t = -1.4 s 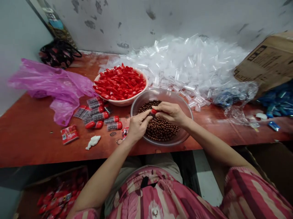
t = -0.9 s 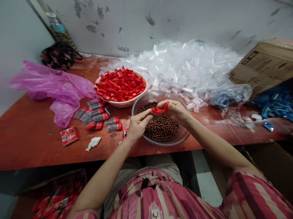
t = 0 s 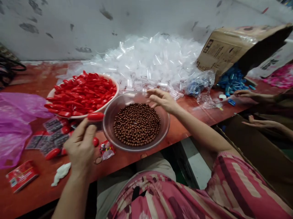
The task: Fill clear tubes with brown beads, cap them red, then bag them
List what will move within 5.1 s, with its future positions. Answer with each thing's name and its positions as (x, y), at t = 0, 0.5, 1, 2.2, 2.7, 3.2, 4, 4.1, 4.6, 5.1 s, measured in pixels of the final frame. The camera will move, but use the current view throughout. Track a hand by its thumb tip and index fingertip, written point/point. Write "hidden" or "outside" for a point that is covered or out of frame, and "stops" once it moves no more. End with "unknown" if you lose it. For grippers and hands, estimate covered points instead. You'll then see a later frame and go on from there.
clear plastic tube: hidden hidden (140, 109) (125, 119) (121, 120) (120, 117) (119, 118) (119, 117) (123, 118) (120, 127)
red flip cap: hidden hidden hidden hidden hidden hidden hidden (101, 83) (120, 109) (119, 121)
left hand: (95, 126)/(89, 116) (77, 138)/(73, 129) (116, 125)/(117, 115) (124, 121)/(125, 111) (123, 122)/(124, 113) (122, 123)/(124, 116) (118, 122)/(120, 115) (118, 122)/(119, 114) (123, 122)/(124, 114) (125, 126)/(127, 122)
right hand: (148, 98)/(144, 93) (165, 99)/(169, 95) (141, 108)/(141, 110) (131, 117)/(126, 115) (125, 120)/(123, 117) (109, 93)/(107, 92) (101, 83)/(101, 83) (104, 86)/(104, 86) (124, 114)/(121, 112) (128, 122)/(118, 121)

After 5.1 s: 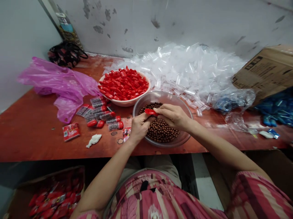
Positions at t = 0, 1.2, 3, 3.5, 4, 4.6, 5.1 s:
red flip cap: (151, 112) (151, 106) hidden (92, 108) stops
clear plastic tube: hidden hidden (198, 103) (144, 119) (154, 109) stops
right hand: (159, 115)/(151, 111) (157, 109)/(143, 92) (194, 106)/(196, 102) (151, 123)/(147, 122) (157, 117)/(150, 106) (159, 115)/(154, 109) (147, 81)/(146, 81)

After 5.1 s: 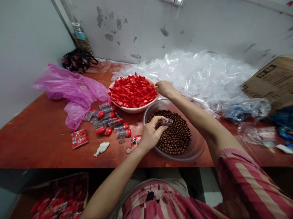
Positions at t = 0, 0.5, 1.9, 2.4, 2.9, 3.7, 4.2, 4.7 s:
clear plastic tube: (167, 122) (162, 117) (163, 120) (162, 124) (161, 119) (164, 119) (161, 119) (108, 109)
red flip cap: hidden (158, 95) (165, 115) (163, 120) (159, 112) (165, 112) (162, 112) (108, 102)
left hand: (166, 126)/(166, 119) (162, 120)/(162, 113) (166, 123)/(166, 117) (164, 126)/(165, 122) (166, 121)/(165, 115) (166, 119)/(165, 114) (164, 119)/(163, 114) (107, 109)/(106, 103)
right hand: (157, 88)/(156, 88) (158, 98)/(161, 95) (172, 119)/(168, 114) (171, 124)/(166, 121) (162, 127)/(162, 110) (166, 138)/(164, 107) (161, 124)/(161, 108) (151, 92)/(148, 90)

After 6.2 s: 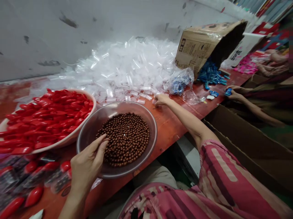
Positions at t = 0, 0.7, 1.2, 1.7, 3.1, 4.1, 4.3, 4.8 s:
clear plastic tube: (154, 100) (115, 132) (111, 139) hidden (109, 144) (97, 140) (95, 142) (93, 141)
left hand: (107, 143)/(106, 134) (106, 140)/(110, 137) (108, 139)/(108, 140) (91, 140)/(91, 133) (93, 142)/(93, 130) (97, 142)/(99, 129) (97, 145)/(99, 131) (93, 144)/(97, 134)
right hand: (156, 105)/(155, 101) (118, 139)/(115, 124) (115, 136)/(109, 134) unknown

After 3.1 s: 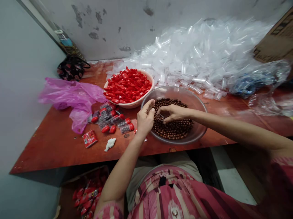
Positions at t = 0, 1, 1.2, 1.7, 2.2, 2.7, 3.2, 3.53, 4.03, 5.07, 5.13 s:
clear plastic tube: (159, 116) (159, 108) (158, 108) (157, 107) (154, 107) (154, 106) (160, 111) (161, 116) (159, 110) (150, 111) (138, 108)
red flip cap: hidden hidden hidden hidden hidden (148, 85) (163, 107) (164, 112) (162, 104) (152, 105) (140, 103)
left hand: (154, 109)/(155, 100) (160, 109)/(159, 101) (161, 110)/(160, 102) (158, 109)/(158, 104) (156, 109)/(156, 103) (155, 108)/(155, 102) (160, 112)/(162, 105) (162, 116)/(164, 109) (159, 110)/(158, 103) (151, 112)/(150, 103) (140, 113)/(138, 103)
right hand: (164, 123)/(158, 116) (165, 107)/(160, 103) (156, 88)/(152, 85) (141, 82)/(141, 82) (133, 85)/(132, 82) (148, 88)/(143, 81) (167, 108)/(161, 107) (167, 113)/(163, 113) (177, 109)/(169, 100) (175, 100)/(165, 98) (183, 94)/(177, 91)

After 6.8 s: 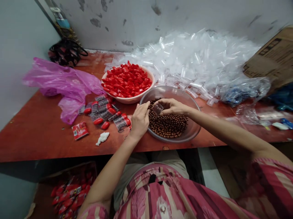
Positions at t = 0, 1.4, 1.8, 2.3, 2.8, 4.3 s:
clear plastic tube: (158, 108) (158, 105) (154, 102) (157, 102) (163, 107) (163, 111)
red flip cap: hidden hidden (142, 75) (160, 81) (167, 103) (167, 107)
left hand: (148, 110)/(152, 102) (157, 107)/(159, 102) (156, 104)/(154, 98) (158, 105)/(157, 98) (162, 111)/(164, 104) (160, 111)/(164, 104)
right hand: (161, 115)/(154, 106) (140, 81)/(140, 79) (141, 77)/(141, 77) (159, 81)/(155, 79) (169, 108)/(161, 102) (167, 104)/(160, 107)

